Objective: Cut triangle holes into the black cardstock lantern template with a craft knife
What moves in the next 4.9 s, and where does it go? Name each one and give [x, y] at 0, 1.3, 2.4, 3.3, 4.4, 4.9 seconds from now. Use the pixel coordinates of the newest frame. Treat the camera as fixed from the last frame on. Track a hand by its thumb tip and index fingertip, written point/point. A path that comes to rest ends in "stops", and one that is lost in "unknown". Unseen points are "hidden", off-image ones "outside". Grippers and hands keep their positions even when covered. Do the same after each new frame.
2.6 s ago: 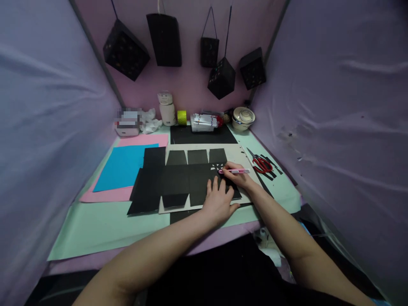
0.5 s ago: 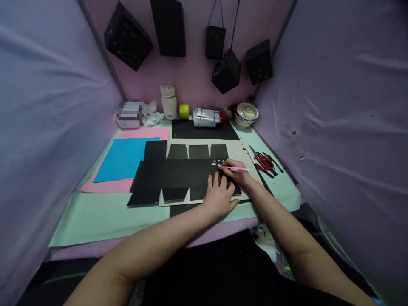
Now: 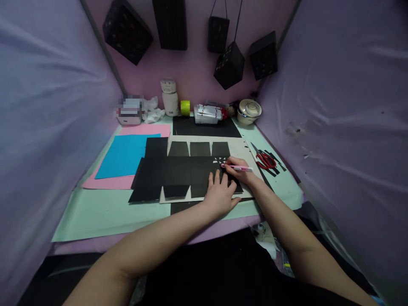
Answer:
pink craft knife: [237, 167] [238, 164] [237, 164] [239, 167] [243, 158] [236, 162]
right hand: [224, 166]/[228, 169] [226, 164]/[226, 166] [225, 164]/[226, 167] [226, 166]/[229, 169] [228, 159]/[229, 160] [227, 160]/[230, 165]

